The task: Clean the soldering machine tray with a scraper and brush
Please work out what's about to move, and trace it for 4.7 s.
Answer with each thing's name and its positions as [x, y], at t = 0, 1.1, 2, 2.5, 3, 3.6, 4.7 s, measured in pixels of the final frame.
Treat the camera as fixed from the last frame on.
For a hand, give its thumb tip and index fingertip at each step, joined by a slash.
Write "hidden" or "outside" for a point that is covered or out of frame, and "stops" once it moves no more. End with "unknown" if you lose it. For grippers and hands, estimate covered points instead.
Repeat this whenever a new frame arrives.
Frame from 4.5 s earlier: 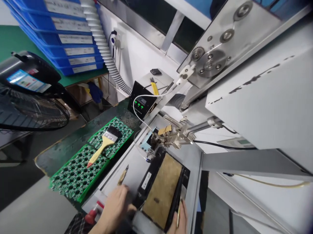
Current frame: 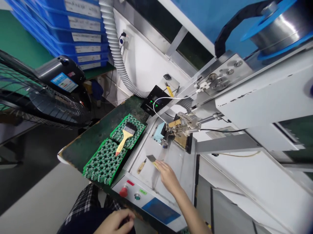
metal scraper with yellow handle: [154, 161] [171, 169] hidden hidden hidden [163, 154] [154, 171]
small narrow wooden-handled brush: [141, 167] [141, 167] [141, 167] [141, 167] [141, 167] [144, 163] [120, 192]
right hand: [161, 168]/[154, 159] [172, 175]/[171, 168] unknown

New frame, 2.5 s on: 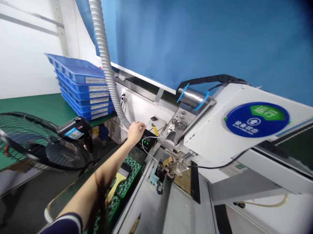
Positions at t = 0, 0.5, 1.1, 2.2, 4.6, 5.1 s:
metal scraper with yellow handle: hidden hidden [160, 204] [146, 233] [198, 215] [196, 206]
small narrow wooden-handled brush: [135, 224] [135, 224] [138, 220] outside hidden hidden
left hand: [144, 127]/[144, 129] [144, 129]/[144, 128] [130, 229]/[135, 221] outside unknown

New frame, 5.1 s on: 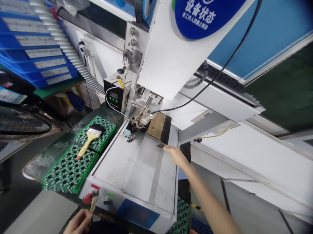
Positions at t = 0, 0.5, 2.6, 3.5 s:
metal scraper with yellow handle: [162, 146] [164, 152] [163, 172] [153, 172]
small narrow wooden-handled brush: hidden [93, 204] [85, 209] hidden
right hand: [176, 157]/[164, 150] [175, 157]/[162, 152] [175, 178]/[160, 172] [162, 177]/[154, 178]

